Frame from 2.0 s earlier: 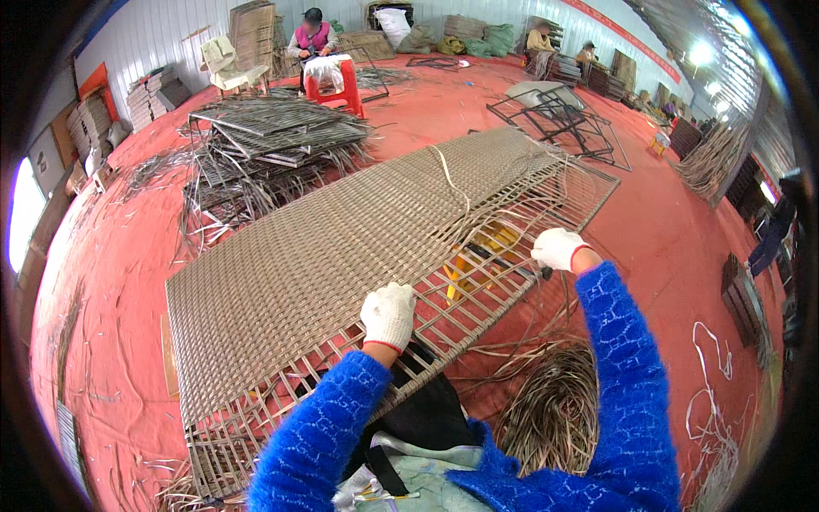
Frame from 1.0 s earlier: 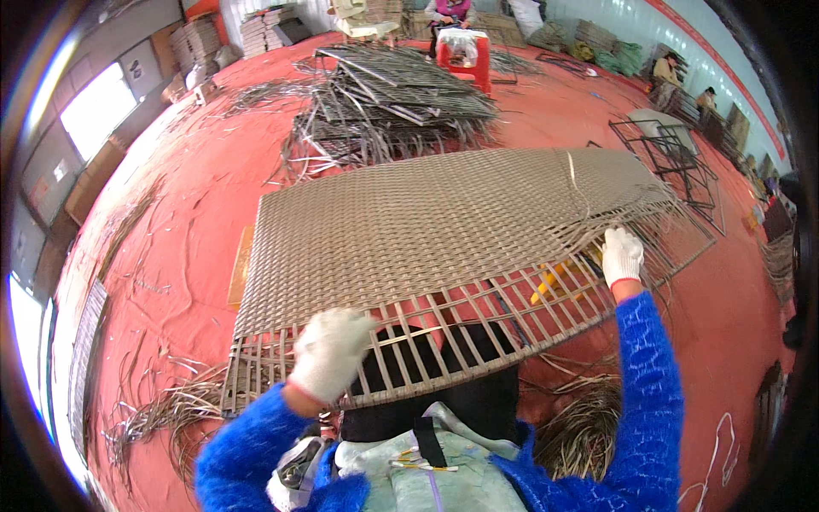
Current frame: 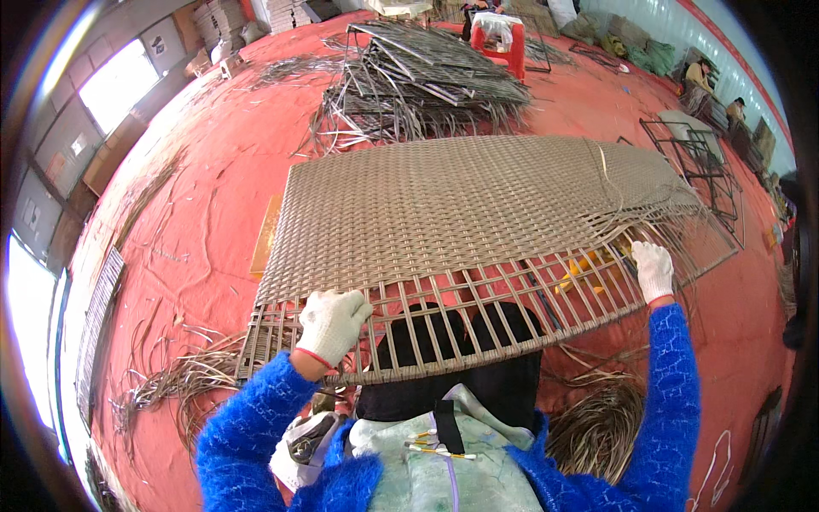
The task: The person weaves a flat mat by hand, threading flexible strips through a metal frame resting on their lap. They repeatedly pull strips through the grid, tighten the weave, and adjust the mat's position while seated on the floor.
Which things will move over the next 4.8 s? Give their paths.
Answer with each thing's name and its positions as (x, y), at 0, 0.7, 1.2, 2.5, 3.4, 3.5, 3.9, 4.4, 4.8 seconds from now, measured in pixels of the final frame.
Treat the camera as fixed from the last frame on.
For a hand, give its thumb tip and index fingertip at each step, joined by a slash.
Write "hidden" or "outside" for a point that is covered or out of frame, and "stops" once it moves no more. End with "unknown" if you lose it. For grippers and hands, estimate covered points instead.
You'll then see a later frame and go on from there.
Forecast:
woven rattan panel on metal frame: (476, 237) (444, 234) (449, 230) (388, 254) (369, 261) (369, 260) (374, 256) (375, 249) (402, 245)
left hand: (368, 311)/(360, 312) (254, 320)/(270, 326) (264, 313)/(276, 323) (320, 362)/(321, 352) (315, 358)/(309, 340) (315, 357)/(309, 340) stops
right hand: (634, 250)/(636, 253) (619, 225)/(622, 238) (622, 219)/(623, 233) (332, 355)/(324, 340) (325, 350)/(323, 335) (325, 351)/(326, 336) (325, 347)/(326, 334) (318, 335)/(319, 326) (342, 319)/(340, 312)

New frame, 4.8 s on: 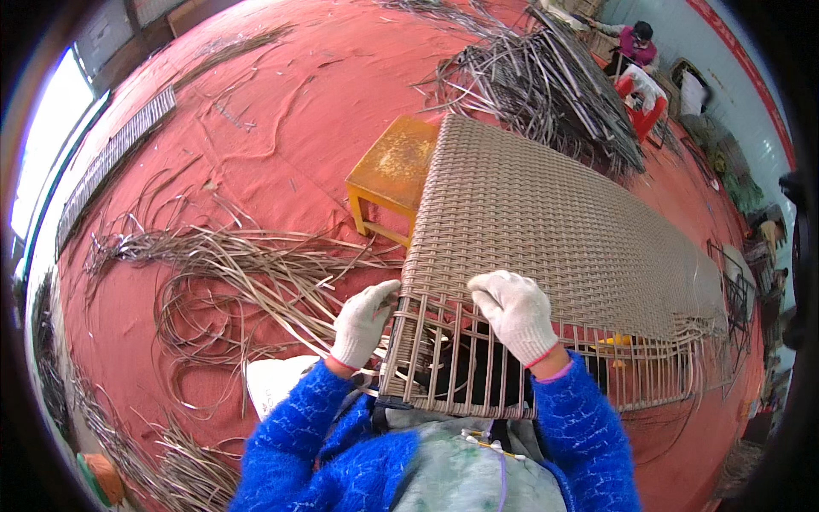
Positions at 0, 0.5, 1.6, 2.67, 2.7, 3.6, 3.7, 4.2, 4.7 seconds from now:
woven rattan panel on metal frame: (563, 260) (574, 271) (599, 282) (611, 293) (611, 293) (629, 293) (630, 290) (592, 277) (588, 272)
left hand: (390, 306)/(395, 286) (398, 307)/(399, 291) (433, 320)/(441, 299) (367, 261)/(372, 270) (364, 259)/(377, 273) (341, 251)/(361, 268) (342, 255)/(363, 270) (343, 250)/(361, 266) (324, 240)/(338, 256)
right hand: (474, 299)/(473, 291) (499, 331)/(502, 322) (565, 343)/(567, 330) (626, 333)/(625, 335) (626, 338)/(626, 338) (676, 340)/(673, 339) (678, 337)/(676, 336) (679, 315)/(673, 309) (684, 320)/(682, 311)

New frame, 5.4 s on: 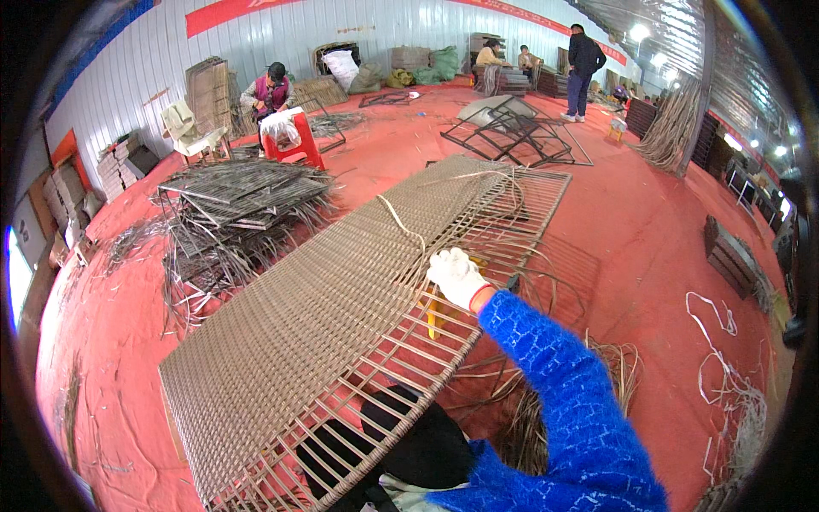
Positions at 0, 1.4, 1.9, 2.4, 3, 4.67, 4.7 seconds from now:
woven rattan panel on metal frame: (358, 311) (345, 330) (328, 342) (334, 343) (325, 341) stops
left hand: (203, 476)/(222, 478) outside/(214, 510) outside/(221, 510) outside outside outside/(258, 511) outside/(257, 511)
right hand: (433, 278)/(437, 276) (433, 260)/(427, 265) (450, 256)/(444, 251) (250, 469)/(235, 469) outside outside outside

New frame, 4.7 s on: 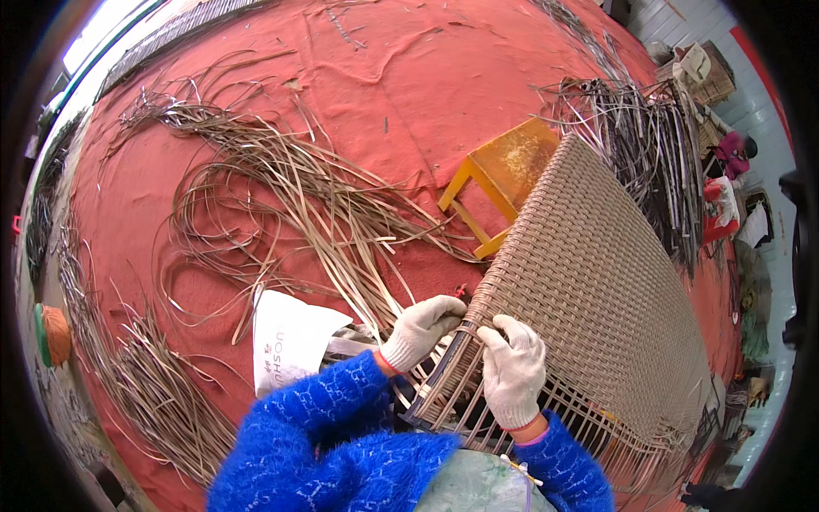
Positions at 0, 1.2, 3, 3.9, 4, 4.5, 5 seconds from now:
long brown rattan strip: hidden hidden (429, 189) (632, 366) (630, 356) (625, 374) (619, 338)
left hand: (459, 322)/(463, 311) (465, 323)/(482, 320) (388, 141)/(408, 165) (487, 232)/(469, 233) (465, 199)/(450, 199) (419, 124)/(417, 119) (613, 338)/(618, 335)
right hand: (487, 348)/(482, 329) (494, 333)/(498, 312) unknown

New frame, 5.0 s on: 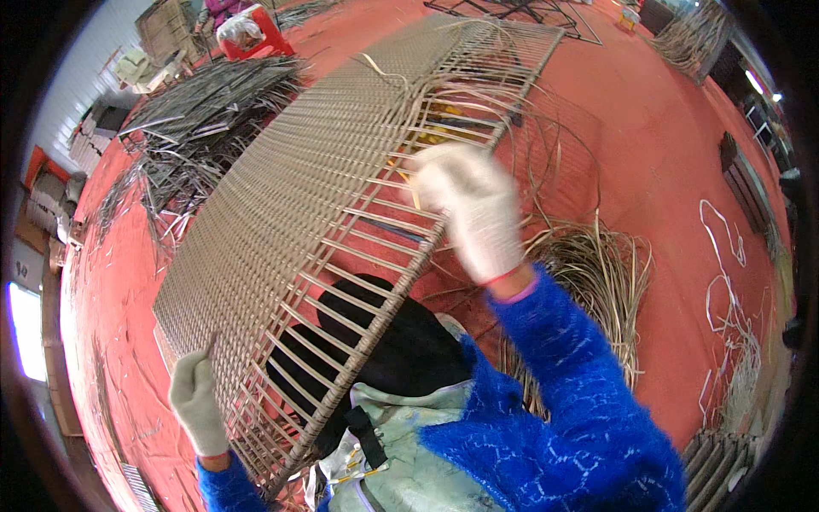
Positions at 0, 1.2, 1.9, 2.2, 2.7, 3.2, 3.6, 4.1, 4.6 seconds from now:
long brown rattan strip: (210, 346) (188, 443) (177, 444) (176, 442) hidden hidden hidden hidden hidden
pointed metal weaving tool with red handle: hidden hidden hidden hidden hidden hidden hidden (157, 450) (170, 436)
left hand: (203, 368)/(203, 357) (197, 454)/(203, 448) (184, 454)/(190, 449) (184, 451)/(191, 449) (259, 445)/(262, 447) (323, 392)/(323, 395) (294, 410)/(297, 412) (184, 462)/(180, 459) (207, 449)/(197, 445)
right hand: (433, 189)/(422, 183) (447, 295)/(449, 299) (470, 303)/(469, 305) (488, 322)/(485, 323) (422, 293)/(425, 293) (300, 343)/(304, 340) (254, 422)/(259, 418) (166, 424)/(170, 421) (153, 430)/(160, 440)

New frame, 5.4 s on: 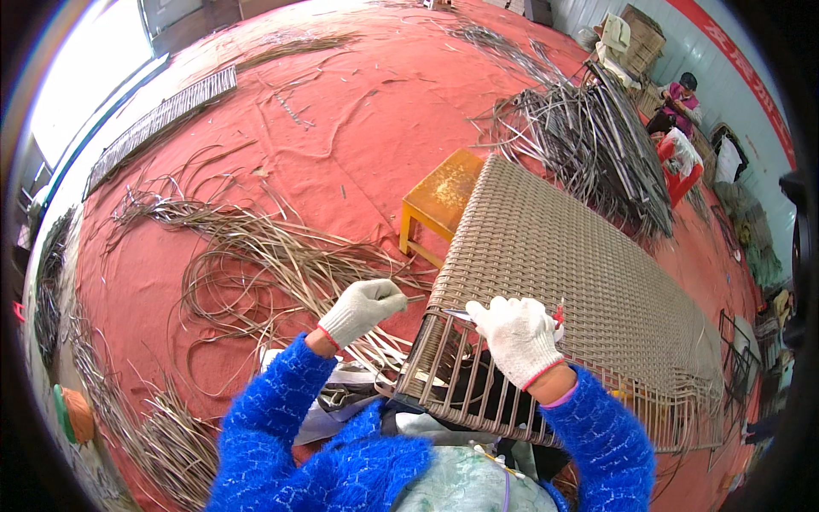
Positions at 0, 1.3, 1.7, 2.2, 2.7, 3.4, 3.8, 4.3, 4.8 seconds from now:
long brown rattan strip: (417, 298) (423, 310) (432, 311) (429, 313) hidden hidden (509, 302) (450, 315) (452, 318)
pointed metal weaving tool with red handle: (493, 320) (473, 328) (484, 327) (488, 326) (465, 318) (481, 316) (539, 330) (508, 345) hidden
left hand: (402, 301)/(403, 306) (411, 305)/(405, 316) (423, 307)/(414, 311) (419, 305)/(412, 309) (404, 295)/(405, 291) (426, 289)/(429, 288) (495, 305)/(493, 303) (433, 302)/(428, 299) (437, 307)/(438, 301)
right hand: (476, 326)/(473, 307) (466, 333)/(470, 318) (472, 334)/(477, 327) (478, 330)/(483, 328) (456, 323)/(460, 320) (475, 321)/(474, 314) (534, 334)/(532, 321) (498, 350)/(498, 335) (494, 430)/(496, 413)

